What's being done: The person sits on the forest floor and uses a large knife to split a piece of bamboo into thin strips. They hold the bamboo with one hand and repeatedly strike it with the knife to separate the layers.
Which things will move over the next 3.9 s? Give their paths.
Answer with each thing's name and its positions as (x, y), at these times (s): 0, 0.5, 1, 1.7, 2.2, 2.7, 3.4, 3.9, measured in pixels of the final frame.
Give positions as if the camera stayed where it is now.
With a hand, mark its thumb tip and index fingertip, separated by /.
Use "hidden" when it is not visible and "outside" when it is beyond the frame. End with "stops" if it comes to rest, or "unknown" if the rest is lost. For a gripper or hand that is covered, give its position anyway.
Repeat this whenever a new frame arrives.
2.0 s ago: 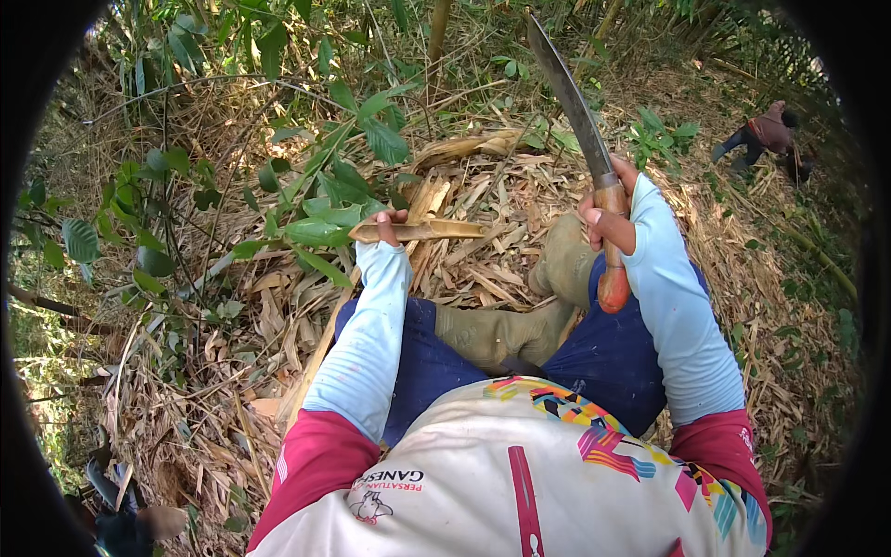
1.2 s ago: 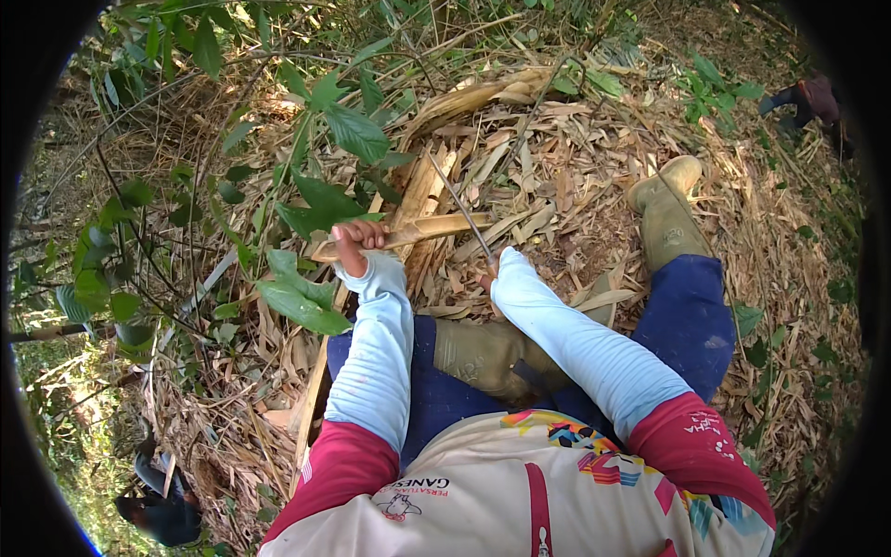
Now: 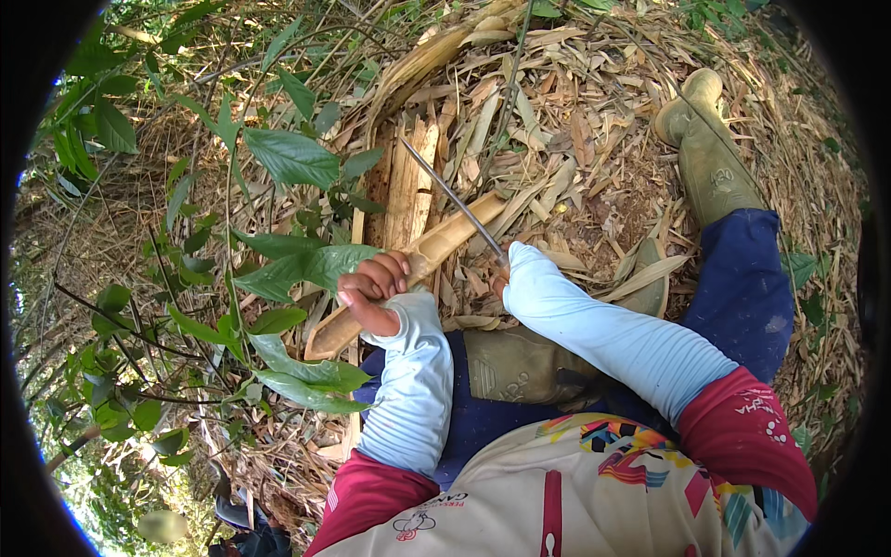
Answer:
machete with wooden handle: (464, 209) (476, 140) (507, 110) (510, 168) (650, 131) (665, 85) (602, 135) (497, 186)
left hand: (333, 291)/(374, 297) (329, 285)/(367, 289) (335, 282)/(380, 289) (345, 276)/(388, 287) (345, 270)/(382, 279) (341, 269)/(387, 282) (352, 260)/(386, 266) (344, 256)/(380, 264)
right hand: (496, 284)/(509, 263) (495, 248)/(503, 222) (498, 221)/(508, 198) (507, 221)/(511, 203) (519, 207)/(529, 187) (541, 152)/(554, 128) (500, 199)/(508, 188) (514, 266)/(516, 246)

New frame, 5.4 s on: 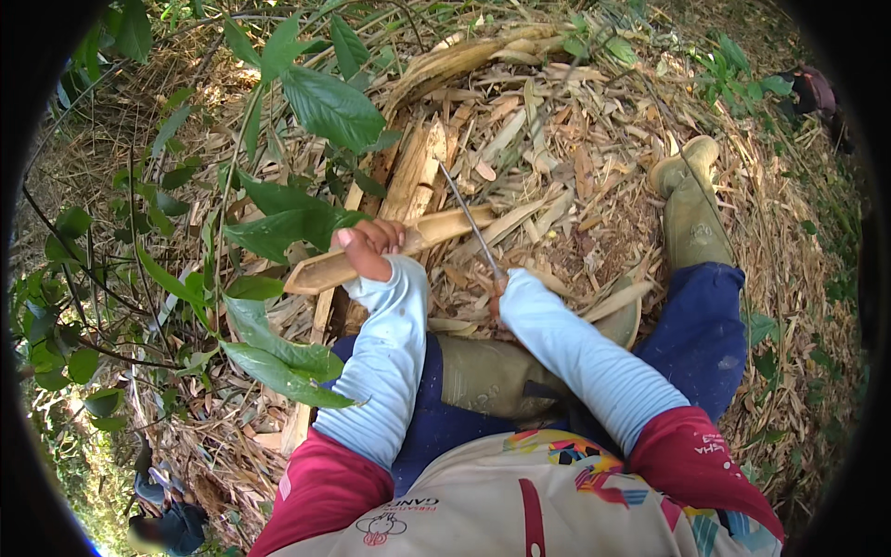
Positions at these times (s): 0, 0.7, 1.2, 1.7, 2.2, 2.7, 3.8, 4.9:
machete with wooden handle: (477, 234) (529, 219) (583, 216) (616, 196) (797, 156) (658, 162) (601, 210) (611, 184)
carved split bamboo piece: (397, 242) (450, 206) (566, 150) (543, 143) (548, 149) (539, 155) (530, 160) (531, 159)
left hand: (338, 229)/(373, 252) (373, 182)/(406, 205) (542, 104)/(554, 143) (507, 92)/(515, 121) (521, 100)/(526, 145) (500, 110)/(513, 145) (497, 117)/(506, 152) (453, 112)/(477, 138)
right hand: (498, 305)/(505, 296) (525, 297)/(541, 284) (562, 261)/(574, 254) (592, 242)/(591, 233) (727, 158)/(730, 161) (626, 220)/(632, 204) (584, 257)/(583, 251) (590, 248)/(593, 241)

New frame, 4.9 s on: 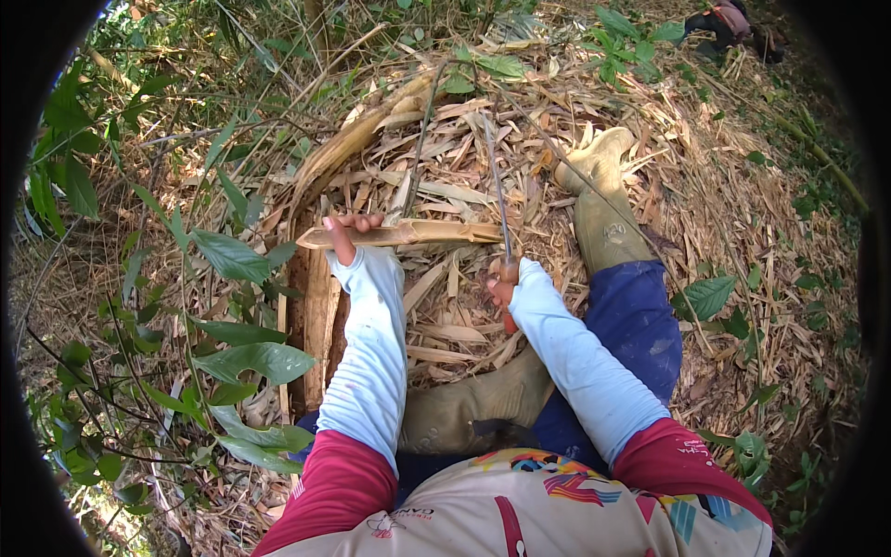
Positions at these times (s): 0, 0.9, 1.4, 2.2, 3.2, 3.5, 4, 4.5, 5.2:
machete with wooden handle: (503, 216) (698, 156) (632, 108) (478, 257) (620, 157) (476, 254) (476, 250) (491, 253) (480, 265)
left hand: (320, 219)/(349, 231) (319, 214)/(353, 241) (320, 219)/(349, 248) (320, 219)/(351, 244) (321, 209)/(350, 237) (326, 209)/(353, 232) (344, 208)/(376, 235) (360, 208)/(381, 234) (345, 205)/(368, 230)
right hand: (498, 285)/(501, 276) (536, 192)/(543, 190) (543, 174)/(553, 164) (469, 285)/(470, 288) (494, 221)/(501, 219) (469, 292)/(474, 285) (469, 311)/(475, 296) (482, 243)/(489, 238) (475, 309)/(475, 307)

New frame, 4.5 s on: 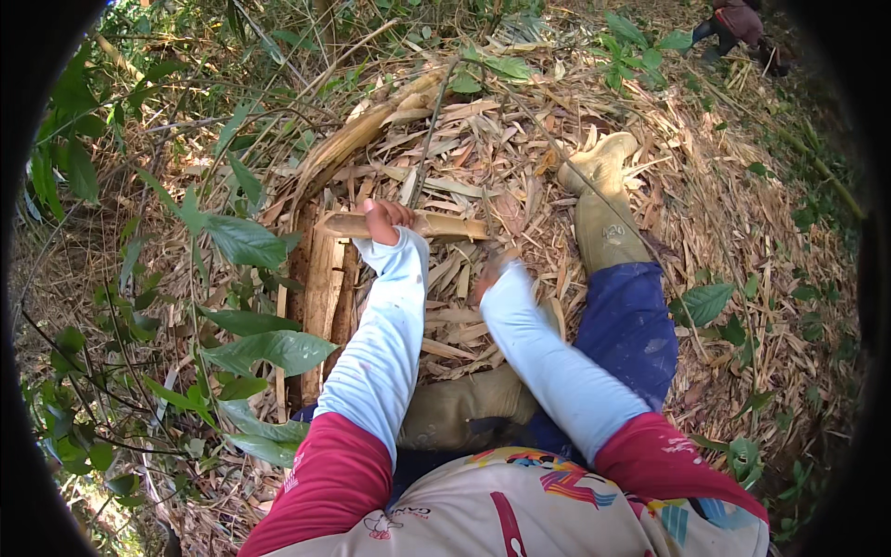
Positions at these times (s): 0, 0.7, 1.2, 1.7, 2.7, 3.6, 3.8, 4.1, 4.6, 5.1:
machete with wooden handle: (493, 251) (480, 262) (478, 257) (474, 257) (474, 259) (474, 258) (469, 238) (483, 214) (501, 190) (326, 169)
carved split bamboo piece: (405, 224) (396, 223) (400, 223) (395, 219) (397, 220) (398, 223) (389, 212) (395, 205) (403, 175) (110, 337)
left hand: (365, 202)/(385, 229) (350, 198)/(372, 224) (348, 193)/(372, 216) (342, 195)/(362, 219) (349, 190)/(369, 217) (344, 199)/(367, 223) (335, 190)/(356, 213) (329, 190)/(353, 208) (352, 108)/(370, 151) (63, 371)/(94, 366)
right hand: (484, 241)/(491, 236) (475, 306)/(475, 304) (481, 294)/(499, 275) (473, 318)/(480, 312) (477, 300)/(478, 295) (484, 303)/(491, 298) (489, 292)/(502, 278) (521, 259)/(526, 244) (543, 239)/(549, 220) (382, 256)/(393, 243)

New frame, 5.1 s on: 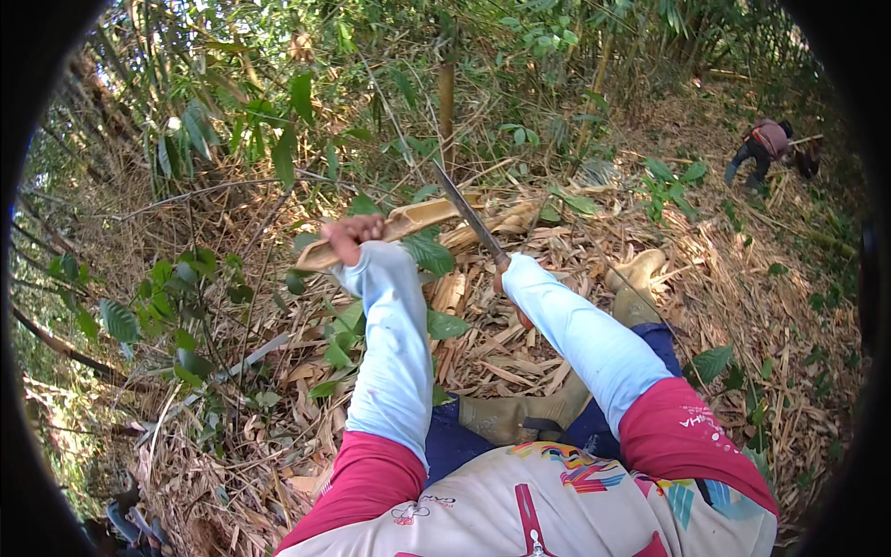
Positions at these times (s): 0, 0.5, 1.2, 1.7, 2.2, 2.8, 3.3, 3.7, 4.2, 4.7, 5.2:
machete with wooden handle: (480, 231) (422, 268) (398, 272) (383, 254) (367, 273) (434, 257) (362, 301) (358, 280) (476, 210) (483, 188) (527, 168)
carved split bamboo piece: (390, 227) (317, 293) (331, 328) (338, 321) (316, 355) (274, 394) (291, 410) (298, 388) (243, 399) (296, 395) (369, 347)
left hand: (327, 223)/(356, 235) (234, 339)/(264, 345) (273, 347)/(301, 359) (259, 360)/(297, 368) (225, 440)/(268, 437) (192, 482)/(230, 477) (213, 511)/(251, 498) (231, 468)/(269, 462) (166, 516)/(205, 502) (180, 522)/(218, 520) (255, 476)/(281, 448)
right hand: (498, 284)/(504, 281) (462, 331)/(475, 317) (448, 275)/(448, 272) (439, 302)/(440, 290) (431, 313)/(431, 301) (439, 300)/(448, 276) (420, 339)/(420, 320) (418, 303)/(418, 288) (489, 269)/(496, 257) (440, 253)/(441, 247) (464, 214)/(476, 215)

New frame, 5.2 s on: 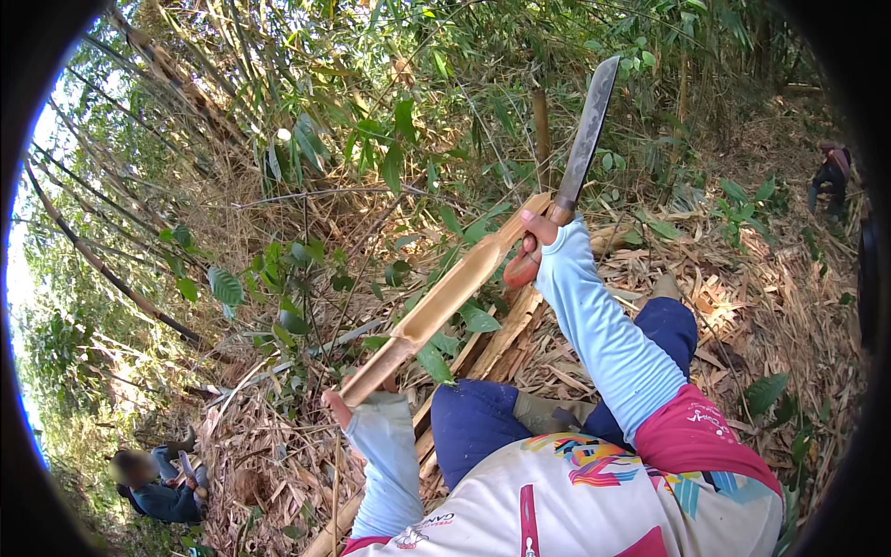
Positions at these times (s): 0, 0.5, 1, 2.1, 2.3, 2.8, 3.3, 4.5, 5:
machete with wooden handle: (574, 178) (506, 167) (509, 190) (498, 264) (493, 271) (482, 285) (476, 302) (474, 317) (472, 374)
carved split bamboo piece: (439, 306) (498, 329) (462, 317) (414, 342) (411, 343) (399, 341) (375, 355) (403, 365) (463, 359)
left hand: (322, 397)/(352, 381) (453, 372)/(445, 352) (484, 327)/(473, 312) (392, 332)/(406, 311) (387, 332)/(403, 310) (361, 335)/(379, 316) (344, 371)/(349, 349) (418, 361)/(409, 342) (490, 396)/(483, 360)
right hand: (522, 214)/(535, 216) (493, 241)/(505, 226) (500, 246)/(512, 241) (523, 327)/(534, 307) (522, 332)/(531, 314) (520, 344)/(528, 324) (520, 357)/(527, 336) (514, 361)/(520, 342) (533, 353)/(524, 338)

